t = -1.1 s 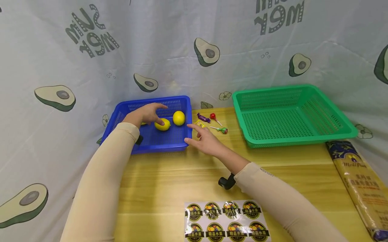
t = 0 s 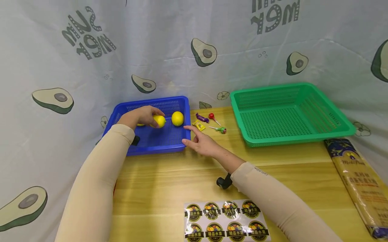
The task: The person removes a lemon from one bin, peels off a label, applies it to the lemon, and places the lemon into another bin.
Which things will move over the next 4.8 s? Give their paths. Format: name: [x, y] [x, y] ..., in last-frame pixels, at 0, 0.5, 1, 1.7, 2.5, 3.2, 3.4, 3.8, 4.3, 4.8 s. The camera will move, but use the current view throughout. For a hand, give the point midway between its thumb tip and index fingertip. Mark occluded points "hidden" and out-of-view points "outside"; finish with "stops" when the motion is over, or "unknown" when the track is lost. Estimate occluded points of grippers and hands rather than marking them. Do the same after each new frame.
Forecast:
yellow lemon: [158, 121] [151, 119] [163, 170] [212, 162] [211, 159] [217, 159] stops
white sheet of round labels: [225, 220] [225, 220] [225, 220] [225, 220] [206, 201] [205, 198] stops
round black and gold label: [250, 208] [250, 208] [250, 208] [250, 208] [230, 191] [227, 188] [226, 188] [226, 188] [228, 187] [224, 184]
left hand: [168, 122] [163, 120] [177, 168] [221, 157] [213, 161] [224, 195] [224, 195] [224, 195] [224, 195] [225, 188]
right hand: [189, 134] [190, 134] [200, 129] [249, 183] [237, 191] [236, 186] [235, 186] [236, 186] [236, 182] [236, 181]

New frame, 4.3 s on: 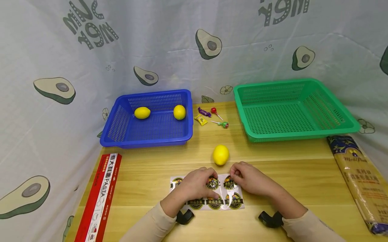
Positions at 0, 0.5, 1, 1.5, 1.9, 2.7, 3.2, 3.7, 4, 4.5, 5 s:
yellow lemon: [221, 155] [221, 155] [221, 155] [221, 155] [221, 155] [221, 156] [223, 150] [230, 147] [229, 148] [222, 150] [219, 153]
round black and gold label: [230, 182] [226, 179] [222, 171] [222, 148] [221, 149] [221, 151] [222, 150] [229, 149] [228, 150] [222, 154] [221, 160]
left hand: [226, 190] [227, 183] [225, 174] [224, 151] [223, 152] [223, 152] [226, 145] [232, 145] [231, 145] [231, 145] [230, 151]
right hand: [238, 178] [238, 177] [237, 175] [236, 152] [235, 152] [235, 155] [235, 145] [233, 143] [238, 140] [234, 142] [232, 147]

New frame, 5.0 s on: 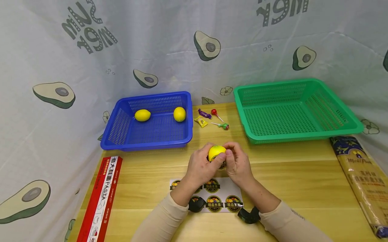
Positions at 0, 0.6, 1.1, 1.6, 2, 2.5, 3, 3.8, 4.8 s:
yellow lemon: [218, 156] [224, 158] [226, 150] [225, 151] [224, 152] [222, 150] [221, 149] [256, 123] [265, 128]
round black and gold label: [221, 163] [225, 159] [226, 151] [224, 152] [224, 152] [221, 151] [221, 149] [259, 122] [269, 124]
left hand: [230, 153] [229, 147] [231, 153] [231, 154] [233, 153] [231, 153] [230, 151] [266, 121] [269, 124]
right hand: [232, 149] [232, 147] [231, 146] [234, 146] [238, 143] [278, 139] [305, 133] stops

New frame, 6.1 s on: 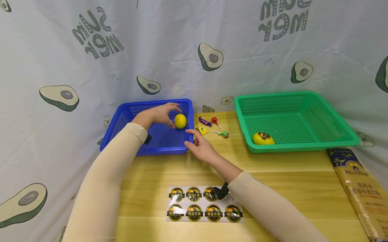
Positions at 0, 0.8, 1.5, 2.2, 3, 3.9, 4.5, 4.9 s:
yellow lemon: [180, 121] [182, 121] [179, 122] [165, 125] [197, 175] [207, 166] stops
left hand: [185, 120] [190, 122] [187, 122] [176, 125] [207, 175] [216, 167] stops
right hand: [192, 137] [192, 138] [192, 138] [193, 138] [216, 149] [219, 194] [221, 195] [223, 193]

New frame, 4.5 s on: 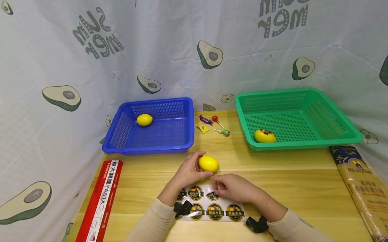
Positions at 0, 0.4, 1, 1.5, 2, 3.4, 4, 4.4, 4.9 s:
round black and gold label: [213, 195] [215, 194] [216, 177] [213, 169] [218, 167] [208, 162] stops
left hand: [216, 164] [215, 162] [222, 171] [219, 167] [222, 175] [213, 172] stops
right hand: [222, 193] [223, 191] [228, 176] [226, 170] [228, 167] [218, 157] stops

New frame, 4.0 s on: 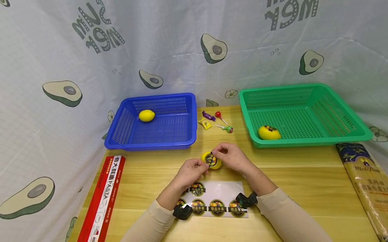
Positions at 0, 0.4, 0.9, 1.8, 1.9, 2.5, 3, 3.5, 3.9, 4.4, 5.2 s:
yellow lemon: [212, 160] [212, 160] [211, 160] [208, 155] [206, 155] [209, 157] [210, 154] [209, 153] [212, 154] [211, 154] [202, 161]
round black and gold label: [211, 160] [210, 161] [210, 160] [208, 155] [207, 153] [208, 157] [210, 156] [208, 153] [212, 154] [212, 156] [205, 169]
left hand: [215, 170] [215, 170] [215, 170] [215, 156] [214, 155] [213, 153] [211, 158] [209, 157] [212, 159] [214, 160] [217, 159]
right hand: [221, 154] [220, 154] [221, 155] [221, 148] [220, 150] [217, 152] [217, 149] [216, 147] [213, 149] [219, 145] [215, 156]

